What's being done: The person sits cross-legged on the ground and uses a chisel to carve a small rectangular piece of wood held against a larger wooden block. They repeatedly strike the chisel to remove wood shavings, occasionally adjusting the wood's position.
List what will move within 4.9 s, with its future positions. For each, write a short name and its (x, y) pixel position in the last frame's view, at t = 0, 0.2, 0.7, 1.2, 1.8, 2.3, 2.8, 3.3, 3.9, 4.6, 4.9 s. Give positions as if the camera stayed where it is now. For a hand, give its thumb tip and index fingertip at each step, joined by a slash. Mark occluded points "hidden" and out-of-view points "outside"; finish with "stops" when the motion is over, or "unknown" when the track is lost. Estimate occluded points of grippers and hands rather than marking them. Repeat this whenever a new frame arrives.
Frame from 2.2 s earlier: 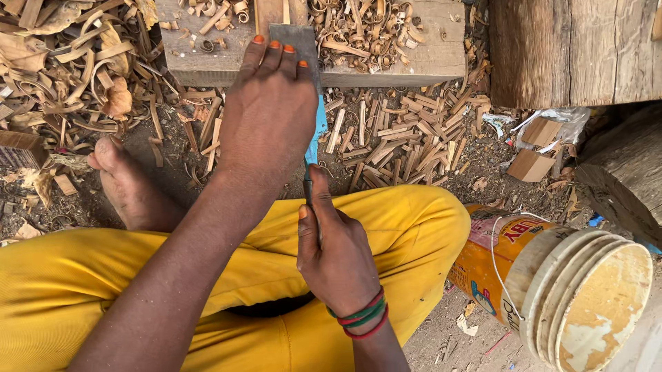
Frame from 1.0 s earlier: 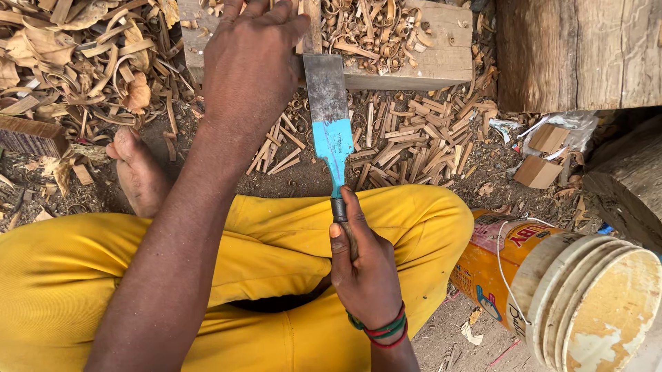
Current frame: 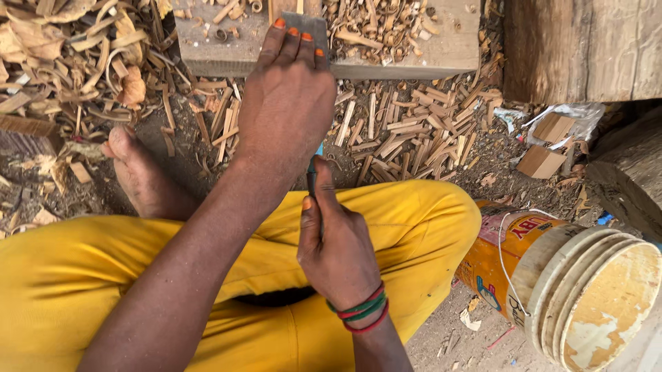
wide chisel with blue-painted blade: (319, 145) (326, 88) (355, 118) (358, 129) (344, 135) (339, 137) (326, 139) (325, 112) (334, 97) (368, 123) (364, 123)
small thin wooden stick: (300, 6) (300, 6) (300, 6) (308, 3) outside outside outside outside outside (318, 22) (296, 5)
left hand: (313, 77)/(309, 46) (310, 50)/(308, 27) (291, 60)/(311, 32) (293, 63)/(318, 39) (282, 57)/(314, 27) (278, 66)/outside (281, 67)/outside (306, 78)/(314, 41) (280, 44)/(304, 3) (305, 55)/(317, 44) (279, 30)/(292, 21)
right hand: (306, 201)/(320, 156) (299, 176)/(315, 125) (340, 202)/(356, 162) (346, 207)/(357, 173) (335, 214)/(348, 177) (335, 222)/(349, 182) (324, 226)/(337, 183) (311, 195)/(324, 146) (327, 185)/(344, 144) (354, 200)/(369, 167) (351, 198)/(364, 165)

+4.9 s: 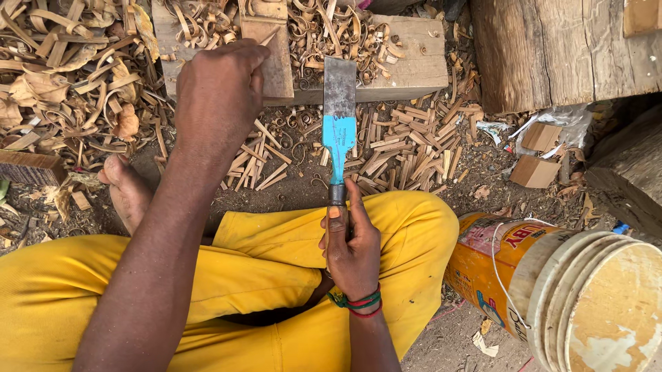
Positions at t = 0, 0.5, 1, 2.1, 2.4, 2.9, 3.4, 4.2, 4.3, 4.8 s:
wide chisel with blue-painted blade: (339, 137) (333, 137) (331, 136) (326, 138) (325, 138) (325, 137) (326, 138) (317, 157) (313, 159) (307, 155)
left hand: (253, 62)/(264, 53) (256, 66)/(262, 51) (246, 78)/(249, 44) (257, 80)/(274, 55) (262, 79)/(276, 63) (264, 79)/(274, 62) (264, 81)/(264, 67) (252, 78)/(278, 61) stops
right hand: (331, 209)/(345, 178) (327, 209)/(342, 178) (326, 207)/(338, 178) (324, 210)/(338, 180) (324, 210)/(338, 180) (325, 211)/(338, 181) (326, 212)/(338, 182) (317, 239)/(332, 200) (314, 240)/(329, 202) (312, 233)/(323, 199)

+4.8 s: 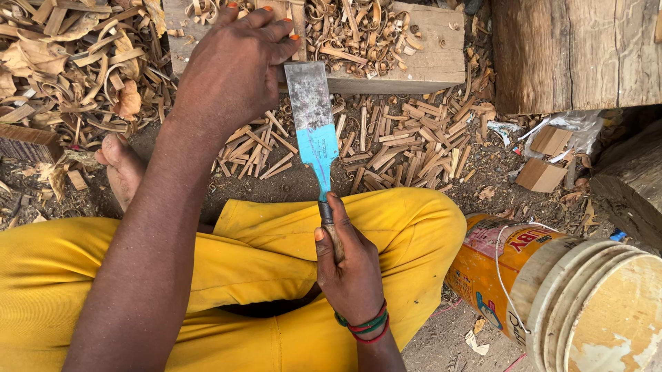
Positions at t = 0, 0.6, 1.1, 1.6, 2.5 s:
wide chisel with blue-painted blade: (318, 148) (313, 138) (314, 127) (308, 94) (320, 137)
left hand: (265, 62)/(292, 45) (267, 70)/(292, 48) (291, 103)/(298, 72) (275, 75)/(295, 35) (281, 99)/(285, 88)
right hand: (318, 230)/(331, 195) (315, 225)/(327, 177) (308, 211)/(317, 166) (304, 181)/(321, 141) (321, 224)/(332, 181)

